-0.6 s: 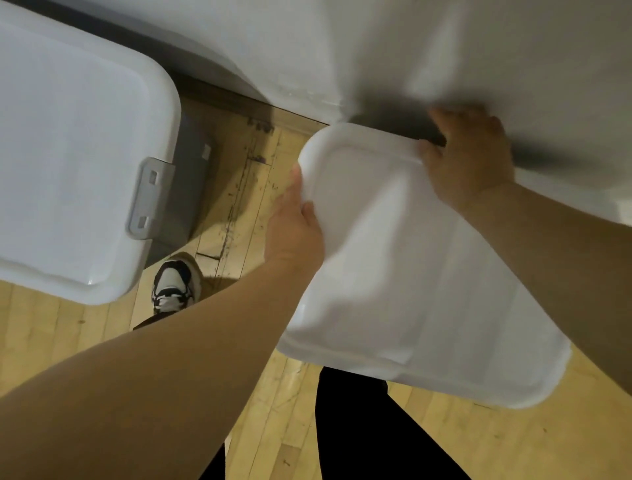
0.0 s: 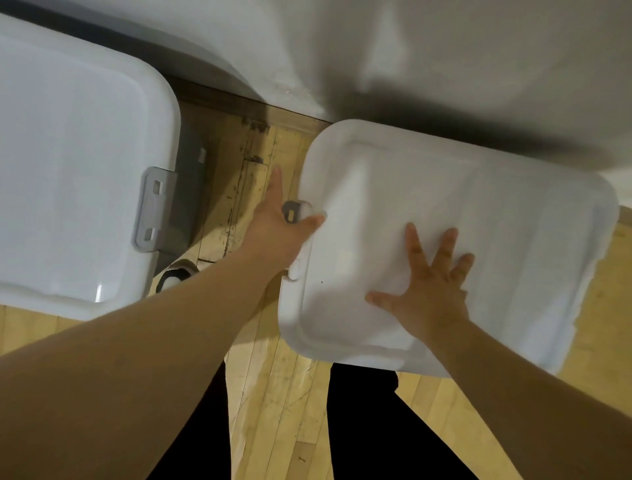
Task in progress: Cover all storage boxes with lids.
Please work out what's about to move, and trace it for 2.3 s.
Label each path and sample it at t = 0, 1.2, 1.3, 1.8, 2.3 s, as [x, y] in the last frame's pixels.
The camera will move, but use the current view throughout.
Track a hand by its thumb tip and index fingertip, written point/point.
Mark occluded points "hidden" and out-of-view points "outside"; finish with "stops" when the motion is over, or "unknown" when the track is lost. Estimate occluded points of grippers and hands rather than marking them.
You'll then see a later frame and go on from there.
white plastic storage box lid: [444, 249] [470, 267] [472, 268] [475, 270] [498, 267]
left hand: [321, 213]/[275, 164] [375, 292]/[393, 213] [430, 296]/[468, 221] [510, 303]/[573, 244] [506, 302]/[570, 243]
right hand: [366, 293]/[413, 224] [427, 296]/[467, 241] [490, 296]/[538, 254] [564, 302]/[543, 289] [568, 310]/[590, 298]

